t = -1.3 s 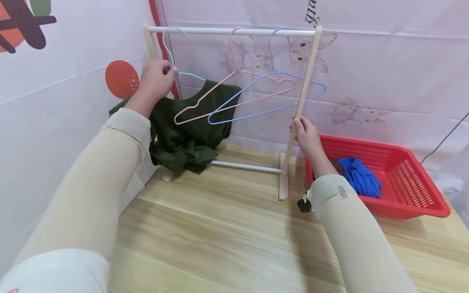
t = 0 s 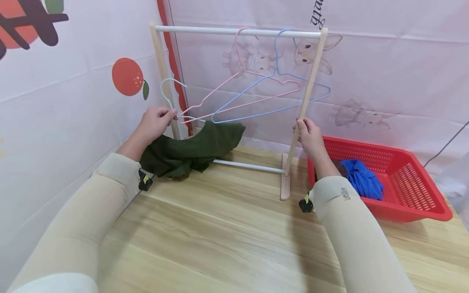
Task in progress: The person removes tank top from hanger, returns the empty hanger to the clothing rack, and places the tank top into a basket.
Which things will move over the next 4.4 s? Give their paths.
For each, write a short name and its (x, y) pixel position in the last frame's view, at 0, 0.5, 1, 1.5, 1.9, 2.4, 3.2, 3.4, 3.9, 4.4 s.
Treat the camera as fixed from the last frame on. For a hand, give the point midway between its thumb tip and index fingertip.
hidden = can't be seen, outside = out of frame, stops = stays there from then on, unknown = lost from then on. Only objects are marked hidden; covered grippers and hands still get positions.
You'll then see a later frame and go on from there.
dark green tank top: (185, 151) (188, 157) (203, 158) (234, 167) (244, 169) (249, 173) (252, 173) (251, 172) (255, 167) (257, 167)
mint green wire hanger: (177, 121) (179, 133) (198, 135) (227, 136) (239, 137) (253, 139) stops
left hand: (174, 115) (176, 127) (195, 130) (225, 131) (238, 131) (250, 135) (251, 139) (250, 139) (248, 136) (247, 135)
right hand: (293, 120) (293, 120) (293, 120) (298, 122) (303, 130) (283, 147) (294, 146) (301, 144) (312, 137) (316, 135)

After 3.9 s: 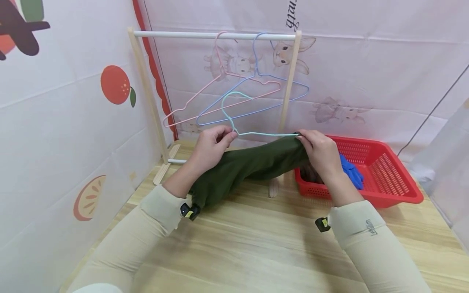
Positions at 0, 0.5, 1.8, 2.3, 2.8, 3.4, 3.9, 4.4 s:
dark green tank top: (242, 166) (243, 166) (243, 165) (241, 168) (237, 171) stops
mint green wire hanger: (239, 138) (238, 139) (235, 135) (238, 134) (245, 132) (246, 131) (248, 129) (247, 127)
left hand: (233, 136) (232, 136) (229, 132) (232, 129) (234, 125) (237, 124) (239, 121) (237, 118)
right hand: (294, 134) (297, 132) (297, 131) (288, 135) (275, 142) (266, 147) (245, 159) (248, 159)

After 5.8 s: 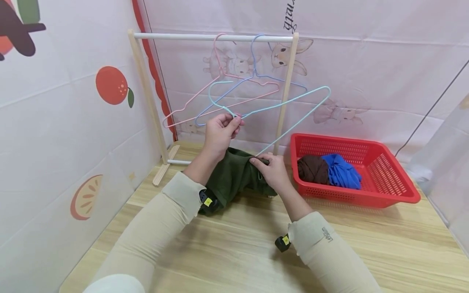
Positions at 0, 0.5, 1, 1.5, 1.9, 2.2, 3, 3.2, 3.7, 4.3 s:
dark green tank top: (234, 175) (231, 182) (229, 187) (226, 188) stops
mint green wire hanger: (248, 129) (246, 122) (245, 117) (238, 110) (226, 109) (209, 104) (151, 84) (141, 85) (139, 90) (167, 79)
left hand: (238, 118) (235, 113) (233, 107) (225, 100) (216, 97) (202, 93) (140, 69) (129, 69) (130, 75) (162, 61)
right hand: (248, 160) (243, 164) (238, 169) (237, 173) (238, 173) (239, 173) (240, 174) (241, 174) (242, 174) (245, 174)

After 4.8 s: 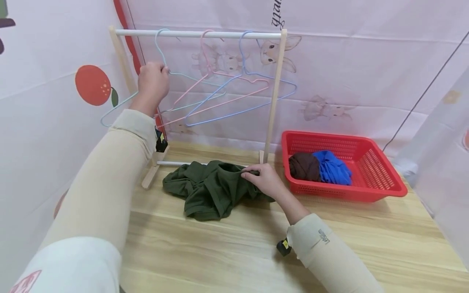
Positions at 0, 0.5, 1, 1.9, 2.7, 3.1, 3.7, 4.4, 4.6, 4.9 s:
dark green tank top: hidden (216, 185) (217, 184) (221, 181) (230, 173) (229, 161) (236, 158) (239, 154) stops

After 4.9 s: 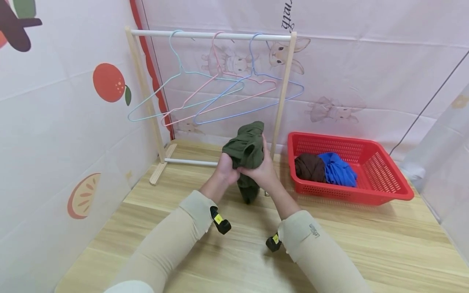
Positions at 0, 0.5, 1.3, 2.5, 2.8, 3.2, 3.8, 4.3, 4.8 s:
dark green tank top: (247, 154) (253, 159) (254, 156) (253, 153) (252, 152) (254, 156) (259, 158) (258, 156) (249, 154)
left hand: (237, 143) (248, 146) (250, 137) (243, 138) (244, 142) (249, 152) (245, 143) (254, 145) (251, 146)
right hand: (248, 150) (250, 152) (254, 151) (259, 145) (255, 145) (251, 149) (259, 144) (256, 143) (249, 147)

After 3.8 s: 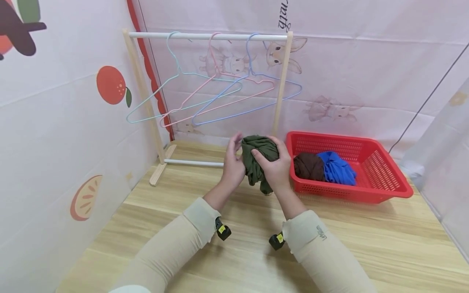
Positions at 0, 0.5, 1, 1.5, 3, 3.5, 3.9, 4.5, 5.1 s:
dark green tank top: (257, 158) (256, 155) (247, 154) (249, 156) (298, 150) (329, 150) (360, 150) (370, 164) (361, 169)
left hand: (243, 143) (252, 144) (249, 146) (245, 145) (287, 146) (315, 156) (320, 177) stops
right hand: (256, 143) (254, 143) (247, 146) (252, 144) (300, 142) (330, 142) (356, 144) (360, 157) (356, 158)

